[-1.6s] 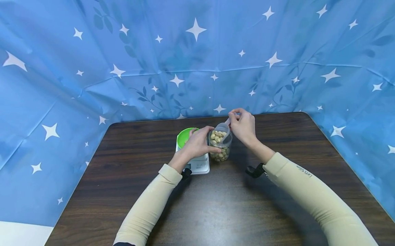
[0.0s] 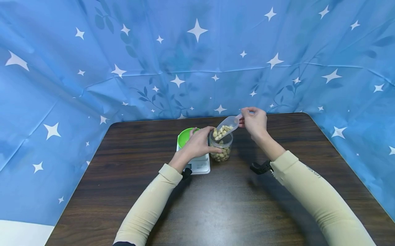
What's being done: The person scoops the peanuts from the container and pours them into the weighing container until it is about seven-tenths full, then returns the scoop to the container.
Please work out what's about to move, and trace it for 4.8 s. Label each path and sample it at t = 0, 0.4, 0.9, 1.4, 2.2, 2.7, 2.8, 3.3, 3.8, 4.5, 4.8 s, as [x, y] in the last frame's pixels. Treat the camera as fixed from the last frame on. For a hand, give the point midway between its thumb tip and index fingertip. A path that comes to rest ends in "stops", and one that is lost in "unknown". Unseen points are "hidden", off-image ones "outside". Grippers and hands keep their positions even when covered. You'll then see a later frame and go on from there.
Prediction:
translucent plastic scoop: [228, 125] [229, 124] [224, 123] [218, 122] [208, 122] [209, 121] [210, 120] [219, 122] [226, 128] [221, 133] [221, 135]
left hand: [222, 139] [219, 138] [206, 137] [195, 138] [192, 141] [192, 141] [192, 141] [192, 137] [203, 138] [218, 137] [220, 137]
right hand: [246, 109] [247, 109] [242, 107] [236, 106] [223, 103] [225, 100] [226, 101] [237, 101] [242, 108] [225, 120] [224, 123]

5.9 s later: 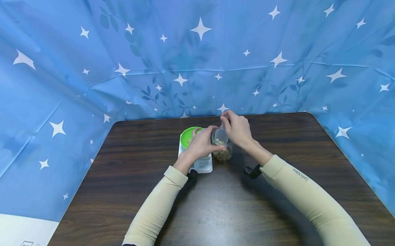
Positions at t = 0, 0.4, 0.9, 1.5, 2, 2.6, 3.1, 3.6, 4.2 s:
translucent plastic scoop: [220, 135] [222, 132] [223, 130] [225, 130] [227, 127] [230, 125] [231, 124] [231, 123] [228, 120]
left hand: [225, 138] [225, 138] [225, 138] [224, 138] [224, 138] [224, 138] [224, 138] [225, 137] [213, 134]
right hand: [224, 117] [229, 111] [234, 110] [235, 111] [240, 107] [245, 107] [247, 108] [249, 107] [246, 103]

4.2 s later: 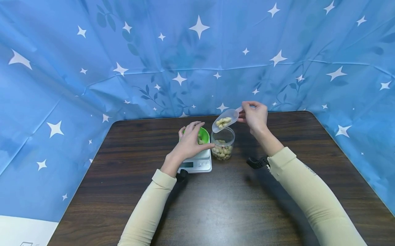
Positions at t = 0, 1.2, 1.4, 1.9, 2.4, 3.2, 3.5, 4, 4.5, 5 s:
translucent plastic scoop: [227, 119] [211, 119] [209, 120] [206, 119] [210, 117] [223, 119] [225, 123] [225, 129] [221, 133] [218, 136]
left hand: [212, 134] [194, 139] [194, 139] [194, 139] [194, 139] [202, 136] [208, 136] [217, 136] [223, 136] [223, 138]
right hand: [245, 102] [226, 101] [223, 100] [218, 98] [224, 94] [236, 95] [235, 100] [229, 112] [222, 123] [219, 126]

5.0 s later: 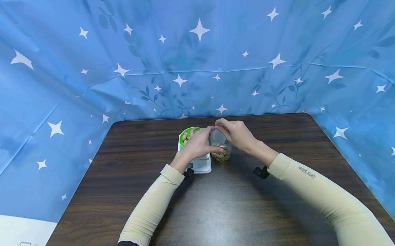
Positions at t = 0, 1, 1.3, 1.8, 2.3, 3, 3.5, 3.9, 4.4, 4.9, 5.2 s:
translucent plastic scoop: [218, 137] [219, 135] [219, 138] [220, 136] [218, 138] [221, 134] [217, 139] [219, 138] [223, 132] [225, 129] [226, 129]
right hand: [219, 127] [222, 124] [221, 125] [223, 118] [217, 123] [225, 115] [217, 126] [221, 120] [232, 112] [236, 110] [239, 109]

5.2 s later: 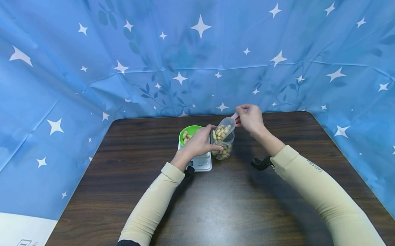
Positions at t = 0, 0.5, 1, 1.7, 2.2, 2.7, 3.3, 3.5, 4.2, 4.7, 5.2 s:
translucent plastic scoop: [226, 127] [230, 125] [230, 124] [227, 119] [216, 119] [211, 122] [204, 119] [204, 120] [217, 120] [229, 126] [223, 134]
left hand: [223, 138] [223, 138] [223, 137] [208, 134] [194, 137] stops
right hand: [240, 107] [246, 107] [247, 107] [244, 103] [234, 102] [225, 102] [218, 100] [217, 100] [233, 98] [246, 106] [238, 117]

